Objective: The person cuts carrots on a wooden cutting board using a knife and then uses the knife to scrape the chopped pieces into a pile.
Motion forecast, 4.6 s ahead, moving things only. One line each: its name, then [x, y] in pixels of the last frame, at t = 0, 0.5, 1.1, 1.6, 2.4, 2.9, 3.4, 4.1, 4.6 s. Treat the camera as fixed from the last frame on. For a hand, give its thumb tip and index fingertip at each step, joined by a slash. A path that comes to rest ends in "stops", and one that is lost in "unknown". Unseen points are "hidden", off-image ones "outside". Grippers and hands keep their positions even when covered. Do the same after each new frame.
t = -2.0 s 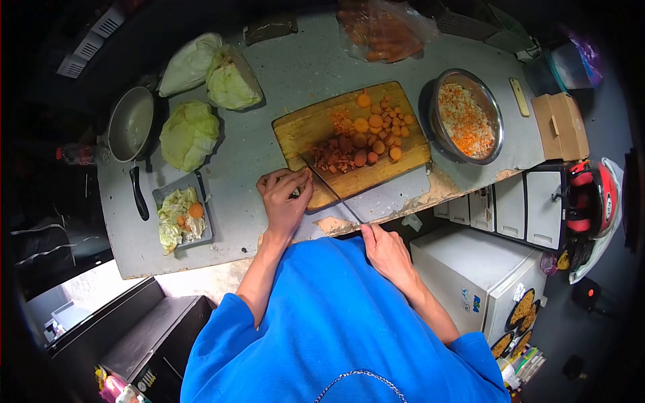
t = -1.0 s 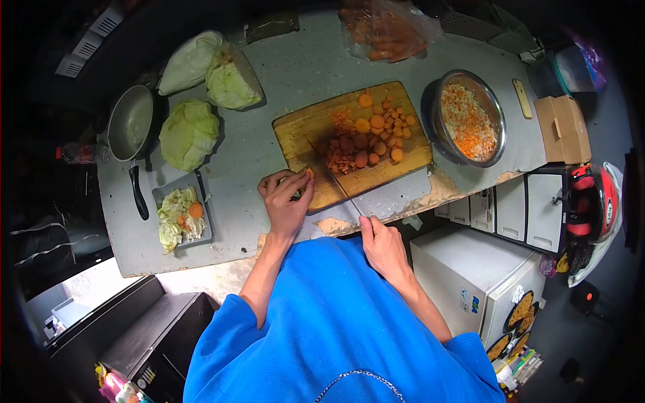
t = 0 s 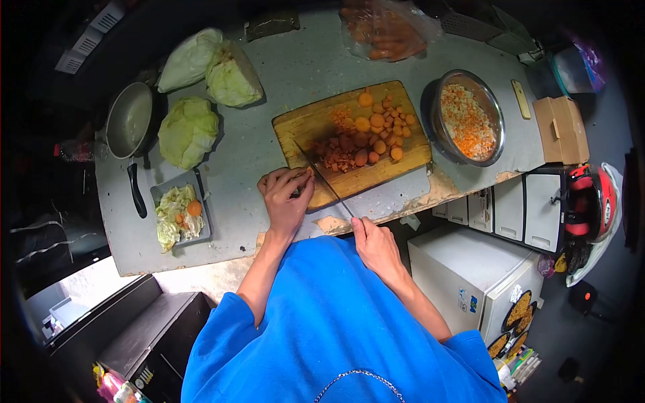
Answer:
kitchen knife: [333, 191] [336, 195] [333, 190] [333, 194] [332, 190] [329, 193] [340, 191] [356, 186] [353, 187]
left hand: [311, 181]/[308, 174] [311, 180]/[308, 174] [313, 181]/[308, 175] [311, 181]/[308, 174] [312, 180]/[309, 174] [311, 180]/[309, 174] [311, 178]/[308, 172] [310, 168]/[304, 152] [312, 166]/[299, 148]
right hand: [354, 221]/[362, 232] [359, 224]/[365, 235] [354, 218]/[361, 231] [356, 222]/[362, 235] [355, 220]/[360, 233] [351, 221]/[360, 233] [363, 215]/[369, 241] [376, 216]/[377, 236] [373, 216]/[376, 235]

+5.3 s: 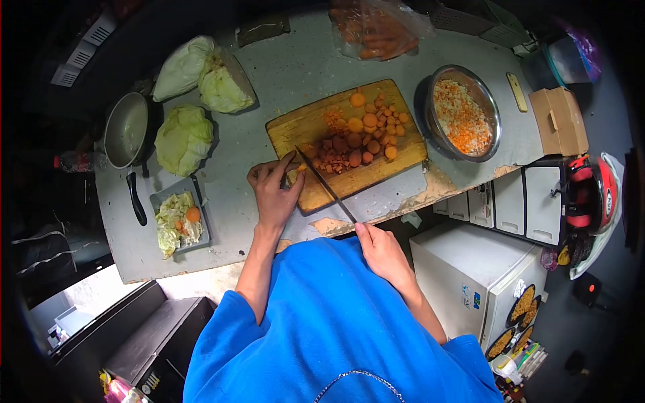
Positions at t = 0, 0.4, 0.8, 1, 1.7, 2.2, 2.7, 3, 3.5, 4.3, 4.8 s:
kitchen knife: [336, 197] [334, 197] [332, 199] [332, 201] [329, 197] [328, 196] [328, 197] [328, 197] [332, 196] [353, 190] [355, 189]
left hand: [302, 174]/[292, 153] [302, 172]/[291, 152] [302, 172]/[289, 153] [301, 173]/[289, 152] [300, 174]/[278, 152] [300, 173]/[278, 151] [301, 175]/[279, 152] [299, 174]/[269, 152] [297, 170]/[276, 146] [312, 181]/[307, 173] [307, 187]/[301, 177]
right hand: [358, 224]/[363, 237] [357, 224]/[363, 236] [354, 227]/[362, 237] [351, 226]/[361, 237] [351, 226]/[356, 237] [349, 223]/[357, 235] [350, 225]/[357, 236] [350, 226]/[355, 236] [354, 221]/[360, 243] [375, 219]/[379, 242] [376, 218]/[380, 241]

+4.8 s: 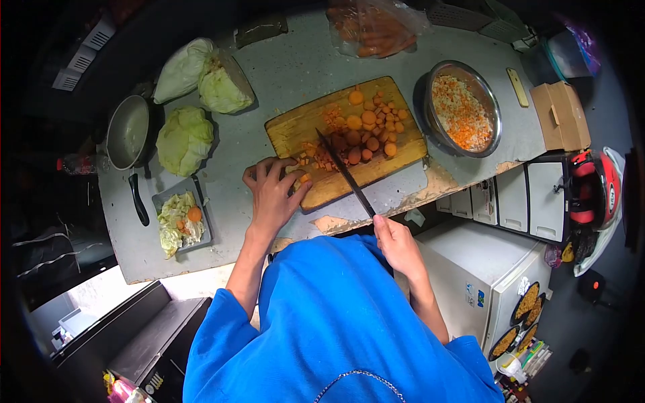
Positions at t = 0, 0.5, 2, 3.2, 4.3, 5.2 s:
kitchen knife: [355, 186] [349, 191] [336, 200] [342, 197] [336, 195] [336, 196]
right hand: [376, 215]/[380, 239] [374, 219]/[383, 241] [359, 229]/[368, 240] [365, 221]/[373, 236] [359, 223]/[365, 234] [360, 224]/[364, 235]

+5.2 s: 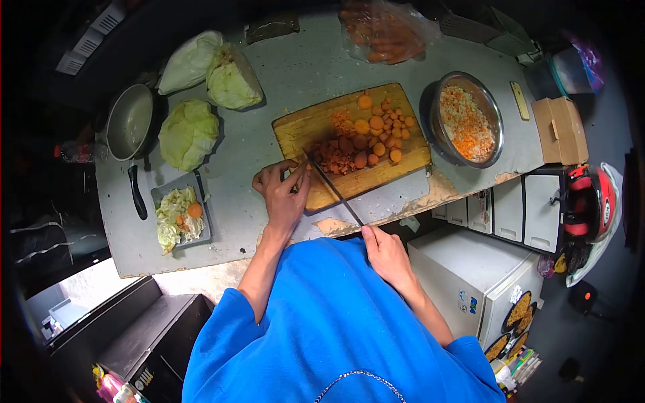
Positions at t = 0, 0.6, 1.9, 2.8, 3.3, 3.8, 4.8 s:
kitchen knife: [341, 198] [337, 199] [339, 197] [382, 190] [374, 188] [344, 207] [348, 204]
small carrot piece: hidden hidden hidden [319, 164] [315, 174] [312, 183] [313, 172]
left hand: [307, 175]/[305, 167] [309, 176]/[304, 168] [309, 173]/[304, 168] [325, 166]/[325, 157] [312, 184]/[312, 178] [311, 184]/[306, 177] [312, 179]/[312, 173]
right hand: [364, 227]/[367, 239] [359, 228]/[367, 241] [361, 217]/[367, 244] [397, 222]/[392, 243] [392, 221]/[389, 239] [369, 236]/[376, 251] [371, 231]/[381, 244]

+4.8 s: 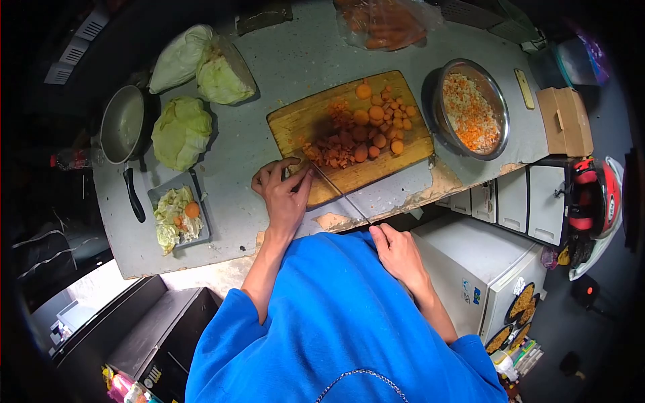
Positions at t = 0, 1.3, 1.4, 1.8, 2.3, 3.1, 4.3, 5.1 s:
kitchen knife: [348, 198] [344, 194] [346, 196] [341, 199] [349, 198] [373, 165] [368, 189] [374, 190]
left hand: [310, 174]/[309, 168] [307, 171]/[302, 165] [308, 170]/[303, 166] [305, 173]/[303, 167] [307, 171]/[305, 166] [322, 161]/[318, 153] [315, 176]/[308, 170] [318, 179]/[310, 175]
right hand: [372, 227]/[382, 240] [366, 220]/[373, 234] [370, 221]/[373, 249] [365, 227]/[370, 238] [378, 219]/[386, 243] [399, 200]/[401, 199] [408, 211]/[413, 216] [412, 210]/[417, 214]

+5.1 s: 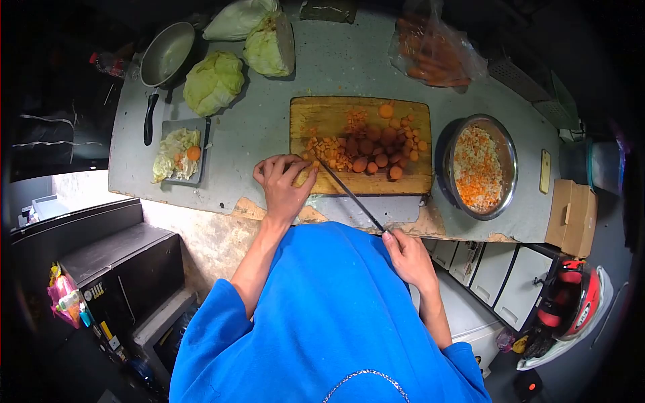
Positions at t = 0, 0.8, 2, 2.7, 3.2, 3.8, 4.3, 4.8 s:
kitchen knife: [359, 203] [358, 199] [365, 202] [397, 185] [387, 191] [357, 205] stops
round carrot slice: hidden hidden hidden hidden [322, 158] [316, 171] stops
left hand: [313, 171]/[307, 165] [315, 170]/[311, 166] [314, 170]/[311, 167] [342, 148]/[344, 137] [325, 164]/[321, 155] [320, 177]/[312, 167] stops
right hand: [385, 234]/[389, 241] [385, 228]/[393, 237] [393, 233]/[400, 246] [410, 224]/[412, 241] [404, 226]/[407, 240] [386, 235]/[393, 247] [384, 233]/[391, 244] [379, 231]/[388, 237]

